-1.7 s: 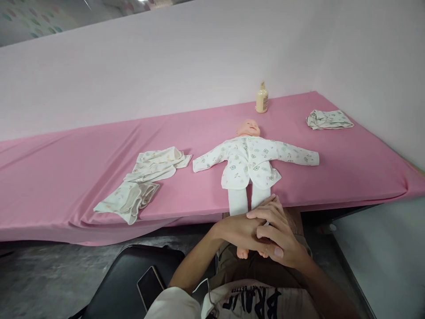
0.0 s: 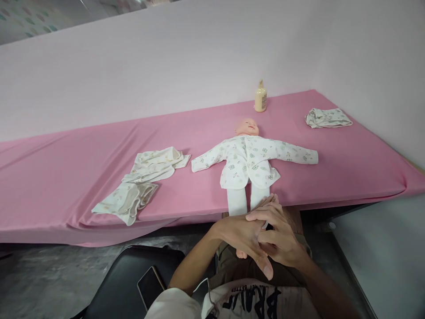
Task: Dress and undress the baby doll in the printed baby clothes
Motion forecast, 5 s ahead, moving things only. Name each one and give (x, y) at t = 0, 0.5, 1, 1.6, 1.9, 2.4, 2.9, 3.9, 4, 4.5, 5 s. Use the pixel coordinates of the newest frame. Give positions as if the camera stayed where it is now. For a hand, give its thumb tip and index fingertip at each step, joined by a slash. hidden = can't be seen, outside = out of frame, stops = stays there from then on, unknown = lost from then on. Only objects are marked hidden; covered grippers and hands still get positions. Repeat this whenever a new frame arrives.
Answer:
right hand: (256, 236)/(261, 245) (256, 236)/(259, 245) (258, 232)/(258, 240) (276, 207)/(269, 205) (275, 197)/(267, 194) (276, 195)/(267, 190) (258, 208)/(256, 196) (248, 224)/(242, 232) stops

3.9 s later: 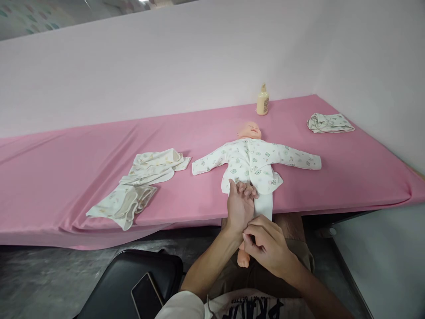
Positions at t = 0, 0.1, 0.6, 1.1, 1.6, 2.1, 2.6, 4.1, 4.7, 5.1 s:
right hand: (251, 232)/(246, 241) (252, 232)/(246, 241) (250, 233)/(245, 239) (252, 231)/(246, 240) (249, 232)/(247, 238) (248, 234)/(248, 238) (247, 233)/(247, 238) (222, 215)/(240, 215) (240, 206)/(237, 215) (252, 188)/(247, 191)

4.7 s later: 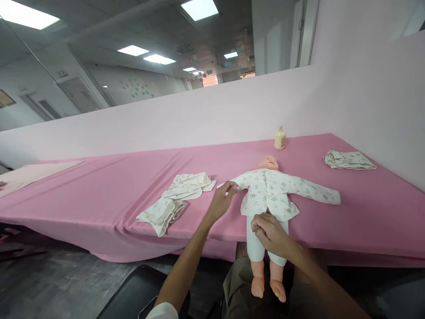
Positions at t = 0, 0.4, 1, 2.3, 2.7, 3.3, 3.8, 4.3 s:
printed baby pants: (349, 160) (349, 160) (349, 160) (329, 157) (316, 214) (304, 287) (308, 302) (301, 288)
left hand: (236, 187)/(238, 189) (208, 198)/(208, 196) (265, 195)/(263, 182) (264, 198)/(260, 185) (313, 205)/(303, 188) (264, 246)/(253, 242) (264, 274)/(243, 261) (257, 259)/(250, 256)
right hand: (258, 226)/(255, 234) (269, 211)/(265, 213) (272, 186)/(270, 187) (331, 157)/(329, 159) (304, 187)/(304, 194) (312, 242)/(308, 237) (330, 251)/(363, 273) (346, 234)/(341, 227)

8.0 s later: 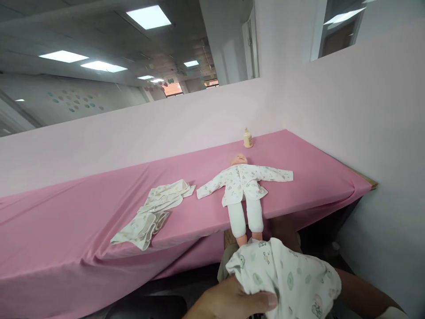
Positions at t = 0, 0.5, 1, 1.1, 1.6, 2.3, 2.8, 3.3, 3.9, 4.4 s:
printed baby pants: (282, 276) (258, 276) (249, 288) (247, 295) (245, 273) (231, 254) (236, 249) (236, 230) (240, 224) (241, 229)
left hand: (272, 313)/(283, 297) (244, 274)/(262, 256) (251, 282)/(252, 267) (240, 275)/(242, 268) (232, 255)/(236, 248) (227, 250)/(233, 238) (229, 253)/(233, 241) (234, 252)/(232, 243) (228, 218)/(224, 213) (257, 237)/(256, 224)

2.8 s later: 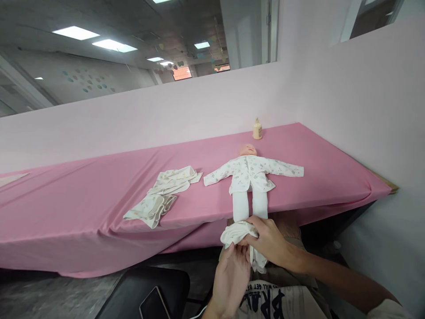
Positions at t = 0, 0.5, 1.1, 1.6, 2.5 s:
printed baby pants: (242, 237) (242, 219) (246, 214) (246, 219) (249, 205)
left hand: (234, 240)/(239, 229) (239, 240)/(237, 231) (234, 207)/(230, 201) (264, 228)/(264, 215) (237, 192)/(240, 185)
right hand: (250, 234)/(241, 225) (252, 209)/(244, 206) (269, 222)/(268, 217) (254, 247)/(251, 251) (284, 220)/(279, 222)

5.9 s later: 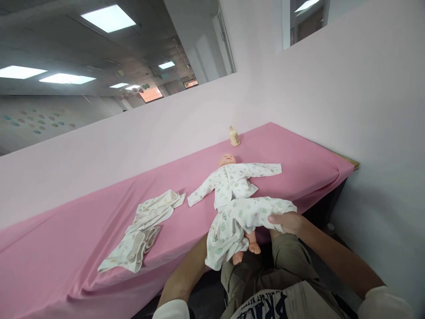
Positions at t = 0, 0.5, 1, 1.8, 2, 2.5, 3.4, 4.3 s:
printed baby pants: (242, 223) (247, 222) (248, 230) (245, 229) (247, 233) (246, 242) (250, 247) (261, 236)
right hand: (266, 218)/(256, 216) (264, 198)/(263, 201) (260, 215)/(261, 217) unknown

